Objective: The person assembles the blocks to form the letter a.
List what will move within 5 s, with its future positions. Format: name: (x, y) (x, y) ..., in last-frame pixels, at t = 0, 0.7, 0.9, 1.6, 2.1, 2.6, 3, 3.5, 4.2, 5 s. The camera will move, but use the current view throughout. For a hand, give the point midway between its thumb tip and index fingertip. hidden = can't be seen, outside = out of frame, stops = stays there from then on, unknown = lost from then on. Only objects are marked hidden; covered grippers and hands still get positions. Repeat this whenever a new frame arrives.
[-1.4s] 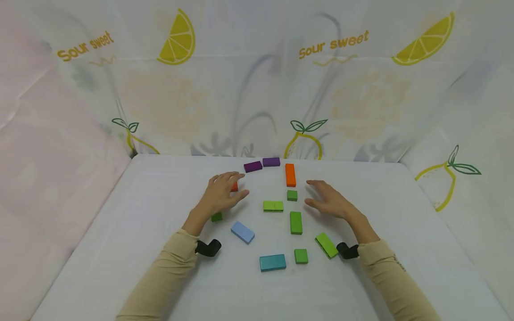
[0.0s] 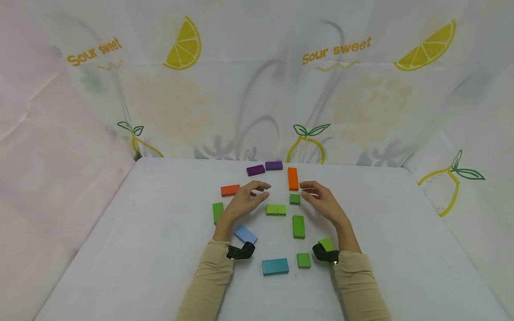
left hand: (265, 192) (270, 205) (272, 208) (271, 210) (270, 210) (269, 208) (269, 205) stops
right hand: (297, 190) (293, 197) stops

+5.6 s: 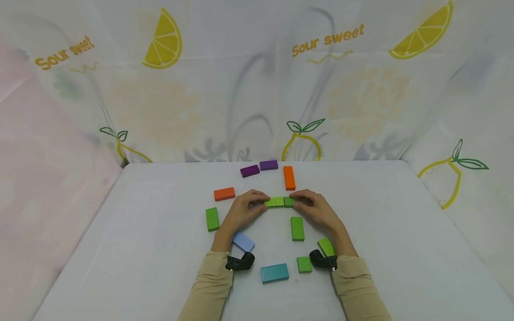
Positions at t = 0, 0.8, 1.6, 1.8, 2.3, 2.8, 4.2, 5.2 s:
right hand: (288, 202) (288, 202) (296, 183) (292, 177) (284, 169) (281, 172) (280, 176) (279, 179)

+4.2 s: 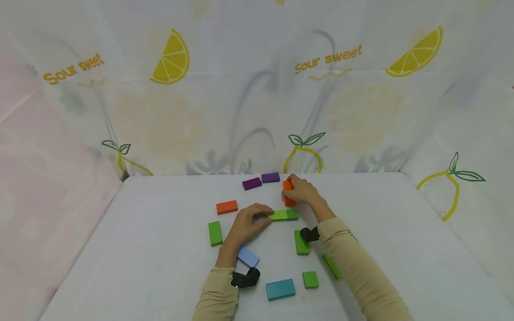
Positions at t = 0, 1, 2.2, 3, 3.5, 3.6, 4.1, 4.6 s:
left hand: (268, 217) (268, 218) (268, 218) (269, 217) (267, 210) (265, 206) (257, 176) (265, 176)
right hand: (282, 187) (281, 190) (286, 196) (289, 209) stops

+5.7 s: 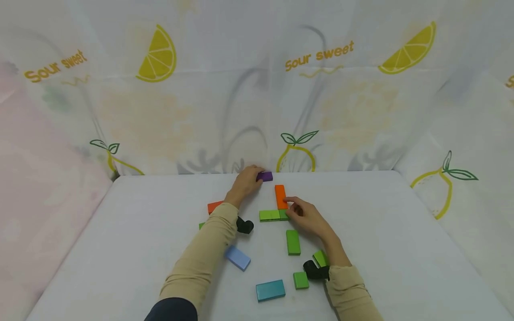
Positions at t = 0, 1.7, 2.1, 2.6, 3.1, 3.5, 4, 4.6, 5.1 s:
violet block: (264, 177) hidden (266, 184) stops

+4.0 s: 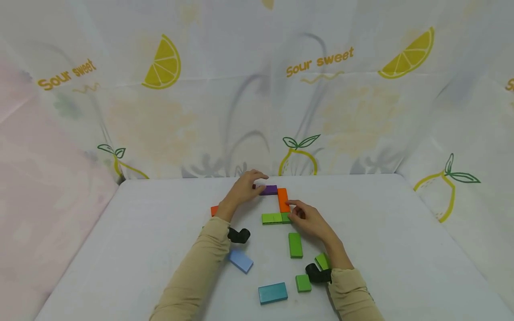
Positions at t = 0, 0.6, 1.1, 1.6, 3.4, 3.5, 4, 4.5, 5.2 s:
left hand: (262, 184) (245, 188) (244, 189) (245, 191) (247, 193) (247, 193) (247, 193) (243, 183) (222, 198)

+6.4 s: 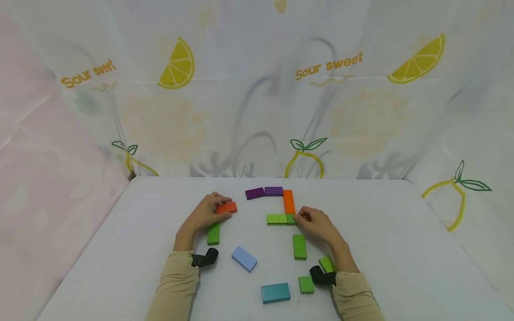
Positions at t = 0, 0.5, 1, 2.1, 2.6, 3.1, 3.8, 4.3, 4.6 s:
red-orange rectangular block: (226, 208) (226, 209) (226, 207) (232, 207) (237, 209) (242, 210) (247, 213) (251, 216) (253, 217)
left hand: (226, 209) (226, 210) (225, 208) (232, 209) (236, 210) (241, 212) (247, 215) (251, 218) (253, 220)

